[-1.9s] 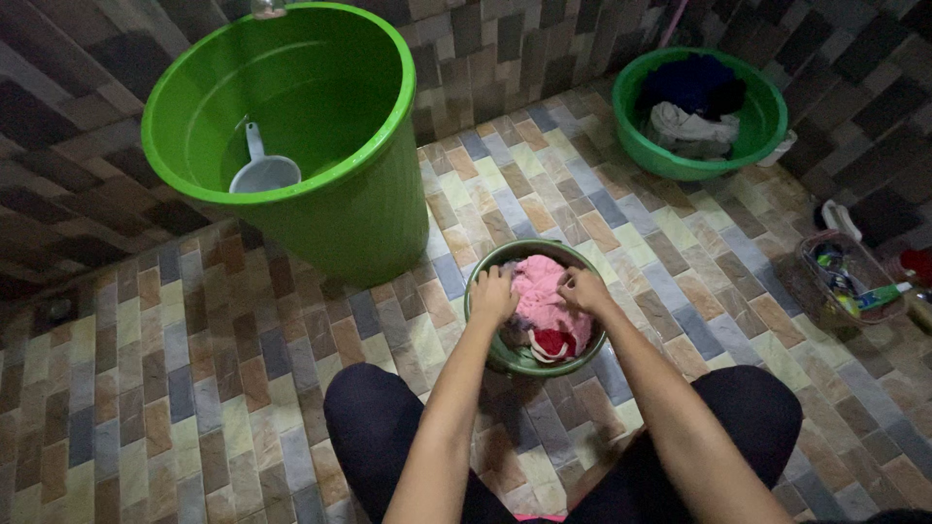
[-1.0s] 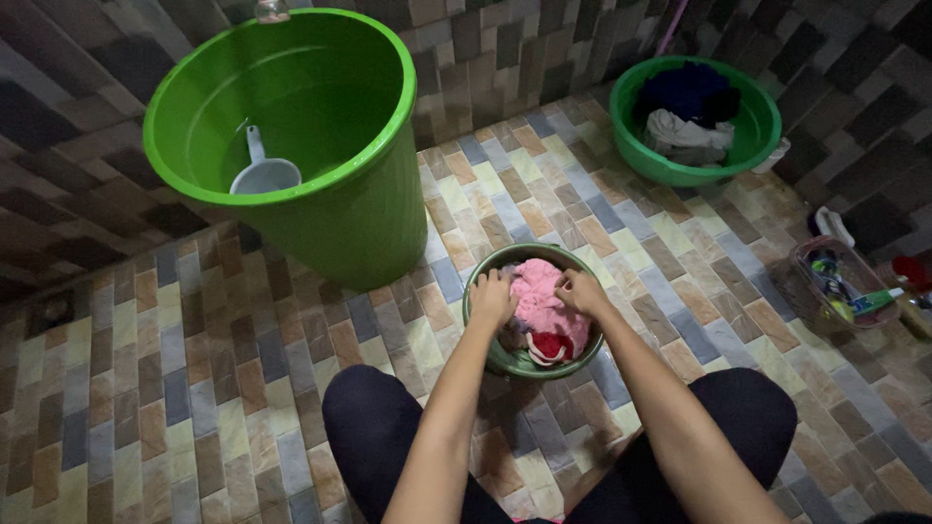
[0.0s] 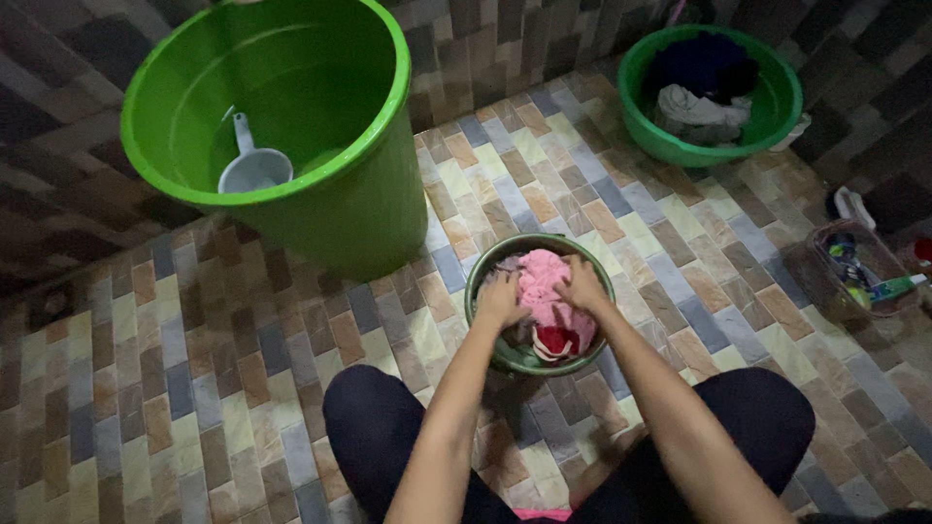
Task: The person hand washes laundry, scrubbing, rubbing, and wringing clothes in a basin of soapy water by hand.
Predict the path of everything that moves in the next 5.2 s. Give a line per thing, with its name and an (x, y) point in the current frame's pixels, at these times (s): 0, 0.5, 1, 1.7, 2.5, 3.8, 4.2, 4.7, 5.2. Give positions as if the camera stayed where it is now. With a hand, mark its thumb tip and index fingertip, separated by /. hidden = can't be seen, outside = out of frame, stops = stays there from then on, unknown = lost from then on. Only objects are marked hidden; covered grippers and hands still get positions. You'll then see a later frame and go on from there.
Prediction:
pink garment: (548, 288) (552, 283) (561, 289) (566, 265) (581, 300) (575, 291) (562, 271) (553, 279) (572, 296)
gray-brown garment: (505, 269) (499, 269) (510, 264) (528, 263) (534, 315) (521, 260) (527, 271) (563, 278) (531, 260)
left hand: (529, 313)/(517, 272) (529, 334)/(524, 278) (536, 315)/(531, 266) (545, 292)/(530, 282) (534, 286)/(526, 295) (531, 333)/(528, 289) (539, 309)/(514, 283) (565, 316)/(553, 262) (543, 331)/(515, 284)
right hand: (549, 282)/(563, 251) (531, 314)/(539, 272) (539, 295)/(544, 278) (574, 261)/(585, 252) (538, 283)/(545, 276) (543, 311)/(547, 311) (565, 288)/(576, 268) (565, 318)/(553, 291) (547, 298)/(545, 272)

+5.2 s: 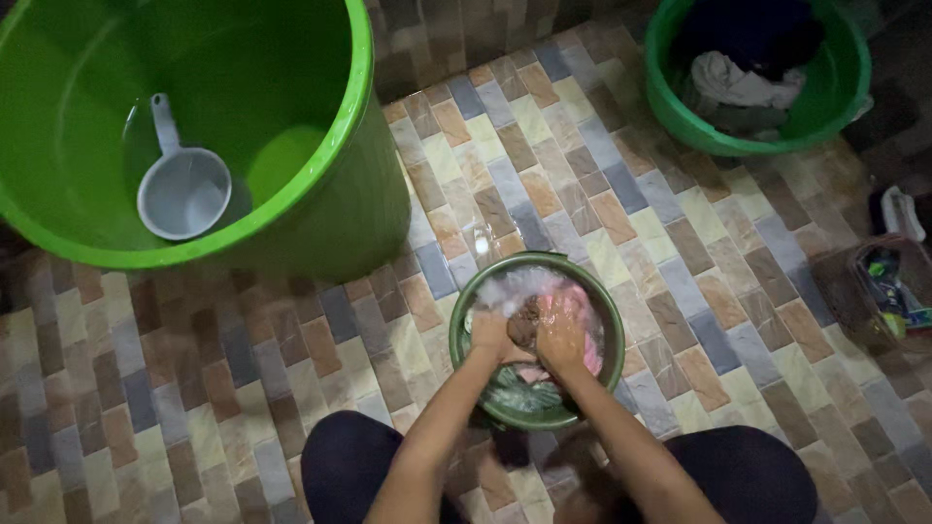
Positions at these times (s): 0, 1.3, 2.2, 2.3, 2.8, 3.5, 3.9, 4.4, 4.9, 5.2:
green shirt with white collar: (521, 392) (524, 391) (539, 382) (537, 367) (516, 363) (499, 332) (496, 329) (522, 383) (595, 481) (530, 359)
pink garment: (571, 323) (564, 311) (562, 311) (570, 316) (584, 333) (575, 317) (581, 336) (583, 356) stops
gray-brown garment: (524, 323) (502, 320) stops
left hand: (538, 365)/(508, 304) (511, 353)/(509, 324) (545, 373)/(542, 327) (549, 356)/(539, 312) (528, 301)/(518, 285) (542, 405)/(523, 324) (531, 372)/(519, 338) (502, 365)/(504, 329) (534, 355)/(542, 313) (520, 334)/(507, 309)
right hand: (544, 325)/(542, 295) (547, 356)/(536, 331) (578, 356)/(571, 310) (550, 359)/(544, 319) (534, 319)/(541, 297) (552, 333)/(542, 297) (531, 332)/(532, 305) (550, 346)/(552, 338) (632, 296)/(622, 289) (541, 322)/(557, 299)

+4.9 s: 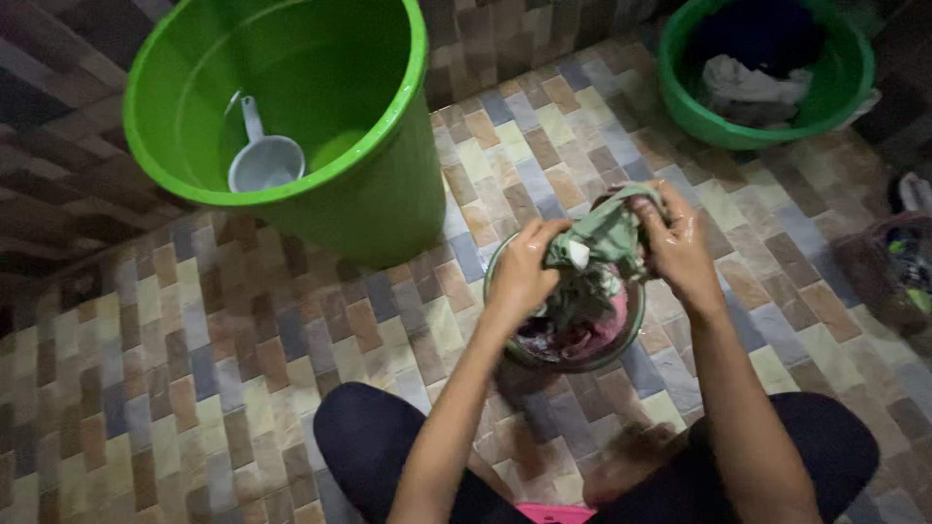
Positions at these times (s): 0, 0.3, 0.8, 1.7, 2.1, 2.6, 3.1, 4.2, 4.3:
green shirt with white collar: (597, 250) (549, 281) (552, 317) (548, 265) (578, 272) (571, 266) (548, 299) (535, 281) (538, 285)
left hand: (553, 270)/(560, 231) (540, 285)/(528, 265) (538, 279)/(527, 293) (543, 224)/(546, 226) (564, 267)/(533, 278) (517, 252)/(518, 238) (532, 279)/(526, 262) (521, 306)/(520, 278) (529, 277)/(528, 275)
right hand: (635, 200)/(627, 200) (560, 271)/(574, 252) (553, 278)/(558, 278) (576, 283)/(571, 259) (632, 228)/(621, 227) (618, 241)/(630, 215) (559, 278)/(568, 249) (553, 275)/(555, 245) (553, 318)/(556, 260)

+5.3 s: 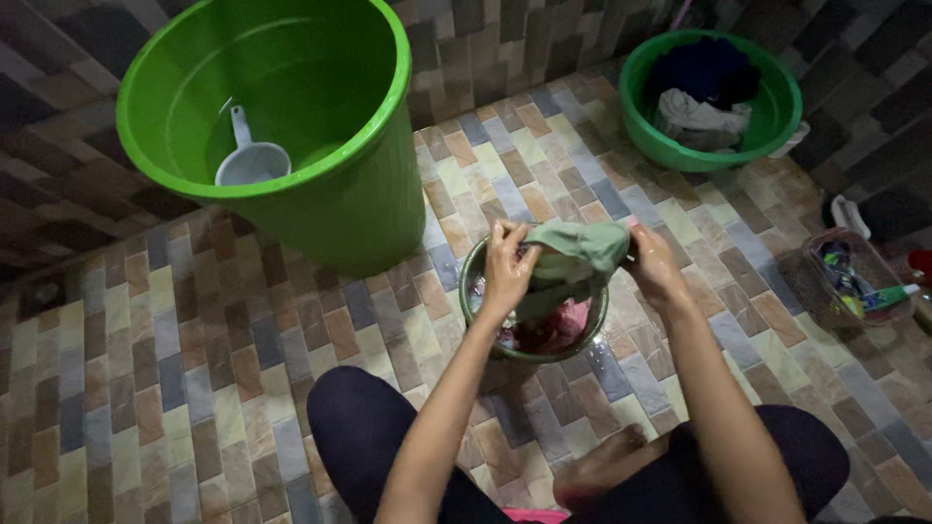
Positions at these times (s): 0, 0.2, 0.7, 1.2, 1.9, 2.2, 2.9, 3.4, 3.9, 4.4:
green shirt with white collar: (569, 262) (564, 269) (544, 257) (532, 284) (527, 266) (530, 286) (507, 300) (521, 300) (551, 272) (530, 303)
left hand: (538, 245)/(530, 224) (549, 240)/(540, 218) (490, 263)/(489, 229) (525, 275)/(514, 255) (537, 250)/(532, 235) (498, 282)/(513, 250) (523, 303)/(516, 290) (502, 310)/(504, 281) (547, 266)/(551, 251) (526, 280)/(545, 277)
right hand: (632, 227)/(613, 234) (587, 239)/(584, 242) (598, 221)/(582, 222) (534, 277)/(543, 263) (530, 258)/(540, 230) (564, 279)/(548, 254) (529, 309)/(531, 283) (538, 315)/(533, 278) (568, 261)/(566, 237) (510, 325)/(507, 320)

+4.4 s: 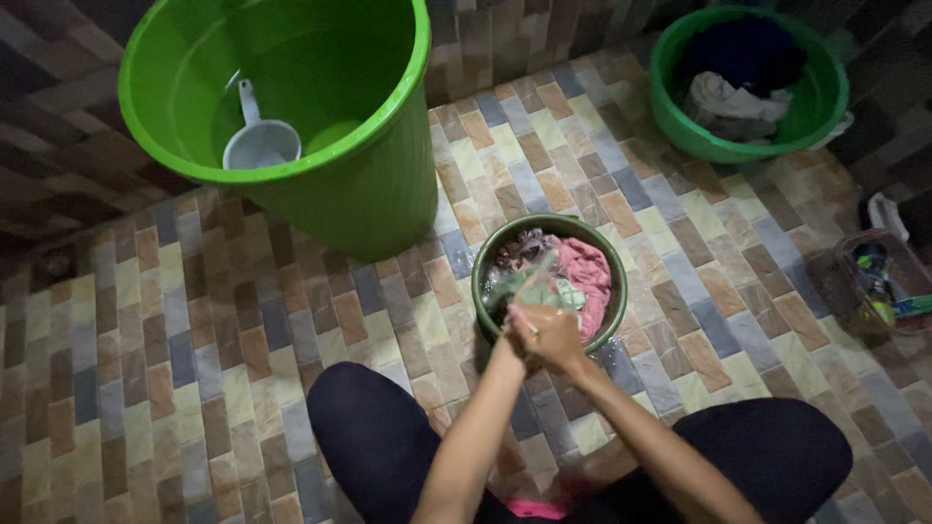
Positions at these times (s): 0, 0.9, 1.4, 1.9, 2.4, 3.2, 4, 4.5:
green shirt with white collar: (540, 295) (526, 263) (540, 276) (518, 258) (545, 293) (535, 279) (535, 281) (545, 272)
left hand: (536, 270)/(556, 269) (564, 257)/(552, 259) (514, 255)/(542, 263) (534, 237)/(534, 245) (533, 267)/(555, 275) (518, 249)/(535, 258) (534, 269)/(557, 282) (564, 281)/(556, 260)
right hand: (520, 318)/(516, 312) (578, 260)/(585, 242) (525, 299)/(534, 308) (569, 263)/(564, 242) (519, 305)/(531, 306) (550, 272)/(550, 274) (523, 305)/(530, 302) (575, 257)/(560, 254)

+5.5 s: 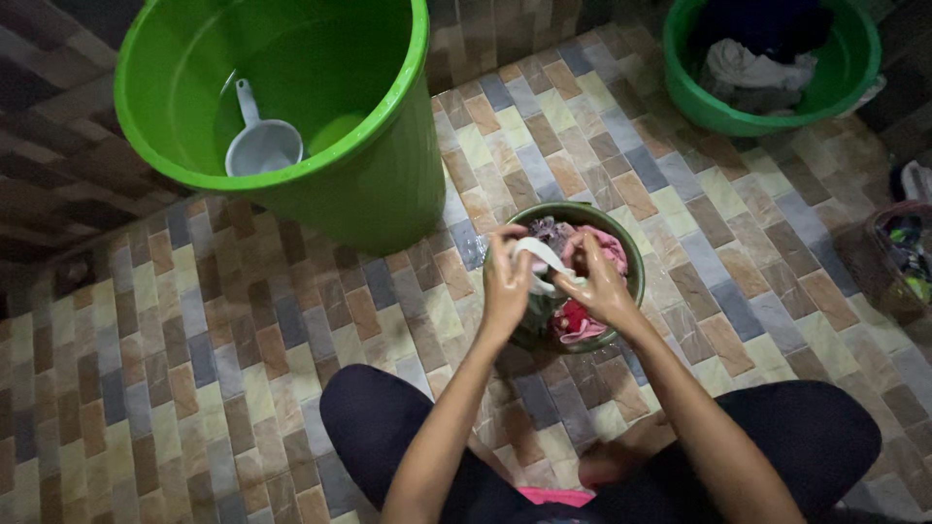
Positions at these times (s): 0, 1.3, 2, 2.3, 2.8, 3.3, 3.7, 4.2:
green shirt with white collar: (540, 281) (540, 275) (561, 293) (570, 272) (543, 281) (547, 298) (573, 294) (559, 294)
left hand: (525, 246)/(522, 230) (531, 283)/(524, 264) (510, 282)/(517, 264) (531, 250)/(540, 230) (542, 305)/(531, 286) (532, 303)/(529, 284) (552, 278)/(563, 256) (551, 264)/(572, 279)
right hand: (559, 277)/(566, 252) (554, 284)/(548, 255) (625, 291)/(603, 257) (625, 262)/(605, 213) (544, 300)/(539, 275) (565, 307)/(552, 277) (602, 283)/(608, 248) (557, 295)/(556, 292)

